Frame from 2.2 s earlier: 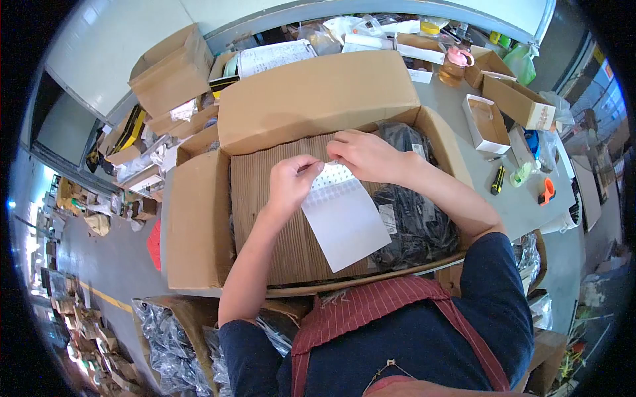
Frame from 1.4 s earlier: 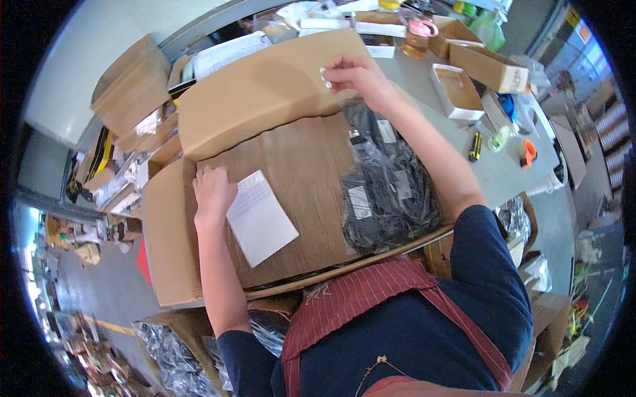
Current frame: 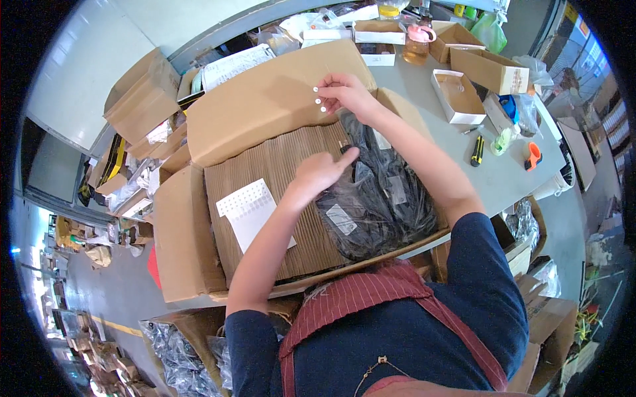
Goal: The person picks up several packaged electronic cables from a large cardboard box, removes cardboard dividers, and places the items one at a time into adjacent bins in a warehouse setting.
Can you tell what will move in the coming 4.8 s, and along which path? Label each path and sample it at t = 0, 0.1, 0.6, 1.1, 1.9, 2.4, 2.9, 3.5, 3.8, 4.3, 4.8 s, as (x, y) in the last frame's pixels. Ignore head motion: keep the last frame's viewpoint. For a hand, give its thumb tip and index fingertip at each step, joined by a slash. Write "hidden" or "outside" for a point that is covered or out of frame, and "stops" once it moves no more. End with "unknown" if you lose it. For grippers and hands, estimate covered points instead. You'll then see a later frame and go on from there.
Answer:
bagged black power cable: (350, 213) (350, 210) (336, 209) (324, 212) (327, 213) (315, 220) (150, 323) (174, 359) hidden hidden hidden
bagged black power cable: (374, 151) (374, 151) (374, 151) (374, 151) (374, 151) (374, 151) (374, 151) (374, 151) (374, 151) (378, 139) (358, 148)
left hand: (356, 156)/(327, 175) (365, 153)/(339, 167) (308, 149)/(320, 158) (294, 148)/(311, 158) (296, 150)/(309, 162) (282, 143)/(306, 147) (109, 341)/(106, 334) (180, 373)/(186, 373) (163, 252)/(164, 248) (366, 168)/(385, 147) (330, 168)/(359, 143)
right hand: (319, 91)/(318, 91) (320, 91)/(319, 90) (309, 136)/(311, 138) (310, 144)/(310, 142) (309, 143)/(316, 136) (319, 101)/(329, 104) (322, 97)/(333, 102) (332, 94)/(333, 98) (319, 90)/(321, 102) (345, 71)/(340, 81) (347, 68)/(343, 74)

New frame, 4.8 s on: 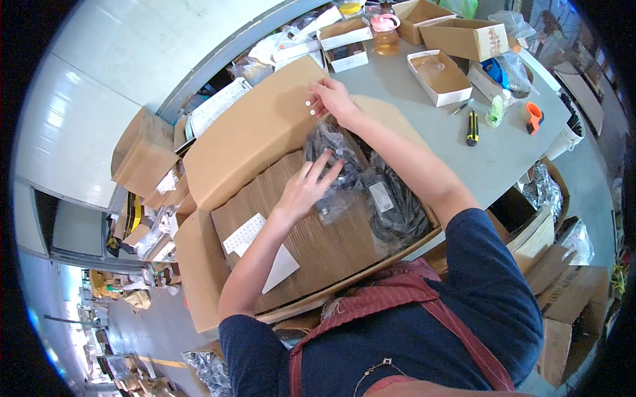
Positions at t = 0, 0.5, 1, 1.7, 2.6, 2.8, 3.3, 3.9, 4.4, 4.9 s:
bagged black power cable: (334, 167) (313, 225) (328, 228) (324, 233) (325, 235) (323, 235) (324, 241) (327, 242) (325, 239) (313, 239)
left hand: (318, 189)/(337, 160) (286, 186)/(272, 165) (296, 208)/(305, 214) (261, 206)/(268, 198) (291, 205)/(295, 198) (288, 206)/(295, 197) (292, 204)/(296, 206) (293, 203)/(296, 204) (297, 206)/(298, 211) (285, 208)/(293, 204)
right hand: (311, 86)/(310, 93) (311, 90)/(310, 94) (302, 105)/(302, 107) (290, 202)/(291, 181) (284, 163)/(269, 157) (284, 170)/(270, 166) (285, 188)/(268, 187) (287, 203)/(264, 197) (292, 185)/(272, 169) (290, 141)/(274, 130)

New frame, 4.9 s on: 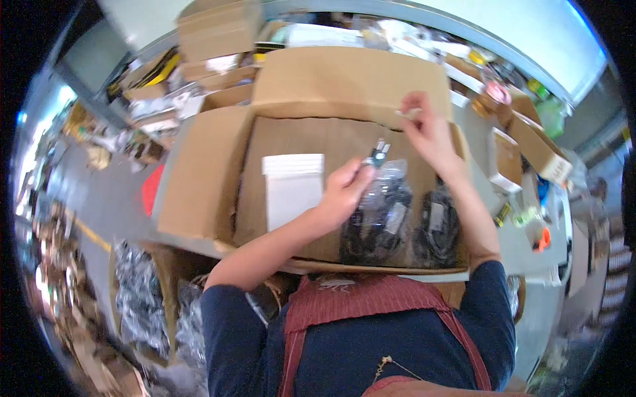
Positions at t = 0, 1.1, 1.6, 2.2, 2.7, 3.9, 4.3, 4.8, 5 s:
bagged black power cable: (379, 213) (133, 286) hidden hidden hidden hidden hidden hidden hidden
bagged black power cable: (437, 226) (437, 226) (437, 226) (431, 238) (439, 228) (379, 227) stops
left hand: (371, 169)/(375, 170) (134, 259)/(121, 262) (379, 169)/(379, 131) (442, 199)/(440, 194) (445, 176)/(448, 186) (383, 170)/(380, 187) (379, 168)/(376, 186) stops
right hand: (410, 121)/(409, 102) (418, 116)/(420, 90) (427, 106)/(434, 88) (431, 100)/(432, 89) (433, 97)/(434, 89) (401, 140)/(397, 115) (395, 149)/(392, 128) (389, 150)/(386, 139) (395, 146)/(398, 136)

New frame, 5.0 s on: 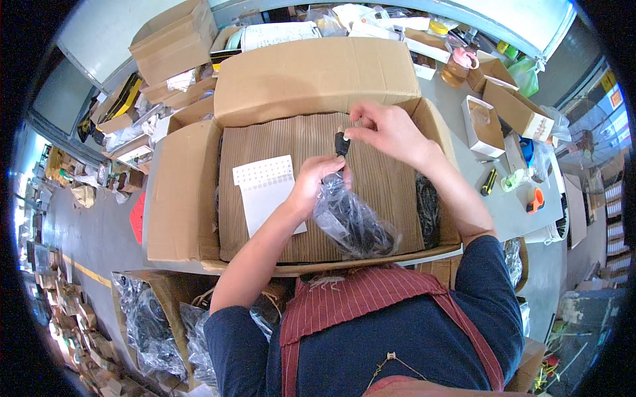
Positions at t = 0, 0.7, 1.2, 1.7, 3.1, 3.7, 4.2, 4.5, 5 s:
white sticker sheet: (268, 194) (268, 194) (268, 194) (268, 194) (271, 201) (252, 152) (246, 136) (238, 124) (232, 117)
bagged black power cable: (355, 220) (322, 254) (148, 272) (138, 324) hidden hidden hidden hidden hidden
corrugated cardboard divider: (318, 189) (318, 189) (318, 189) (318, 189) (324, 186) (441, 106) (544, 287) (500, 274) (508, 301)
left hand: (342, 159)/(345, 177) (359, 154)/(362, 172) (115, 314)/(112, 303) (133, 345)/(138, 347) (283, 165)/(271, 132) (218, 140)/(217, 127) (234, 140)/(237, 126) (227, 128)/(235, 122) (222, 136)/(227, 127)
right hand: (359, 130)/(360, 120) (362, 109)/(356, 115) (370, 100)/(366, 109) (375, 100)/(371, 105) (378, 120)/(389, 105) (517, 120)/(519, 117) (512, 317)/(509, 318) (470, 311)/(469, 307) (475, 306)/(477, 299)

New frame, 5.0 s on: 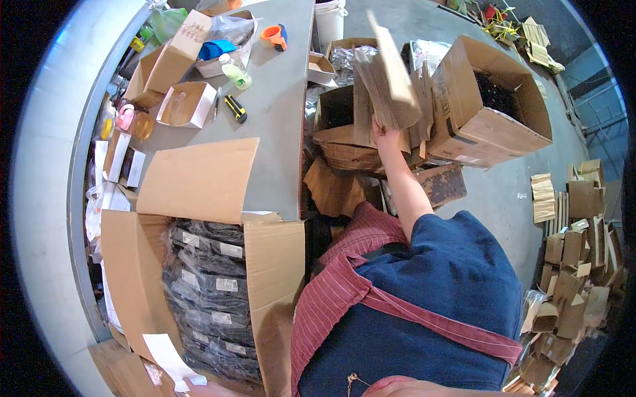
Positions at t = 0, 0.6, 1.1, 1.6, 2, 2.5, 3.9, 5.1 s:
white sticker sheet: (171, 361) (209, 342) (230, 319) (243, 323) (232, 323) (229, 315) (227, 321) (223, 332)
corrugated cardboard divider: (394, 74) (388, 98) (388, 98) hidden hidden hidden hidden hidden
left hand: (186, 368)/(181, 361) (195, 354)/(186, 349) (212, 330)/(191, 327) (225, 331)/(188, 322) (208, 331)/(187, 325) (207, 326)/(195, 320) (199, 330)/(199, 329) (196, 332)/(199, 336)
right hand: (389, 120)/(382, 115) (286, 121)/(278, 117) (174, 300)/(154, 300) (214, 322)/(190, 317) (206, 317)/(187, 315) (204, 313)/(190, 312) (192, 315)/(192, 310) (184, 303)/(176, 307)

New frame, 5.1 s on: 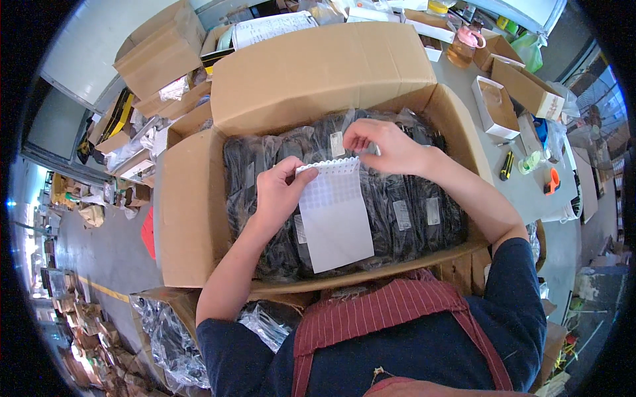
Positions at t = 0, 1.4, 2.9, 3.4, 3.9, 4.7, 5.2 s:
white sticker sheet: (335, 215) (375, 229) stops
bagged black power cable: (244, 189) (247, 198) (294, 230) (296, 231) (296, 235) (292, 219) (313, 222)
left hand: (312, 172)/(305, 174) (253, 154)/(242, 149) (252, 171)/(264, 160) (282, 195)/(278, 189) (289, 179)/(273, 209) (312, 200)/(297, 167) (335, 195)/(314, 156)
right hand: (361, 157)/(354, 146) (359, 138)/(352, 137) (379, 95)/(370, 98) (377, 100)/(369, 103) (374, 107)/(365, 109) (369, 108)/(367, 91) (340, 185)/(355, 172)

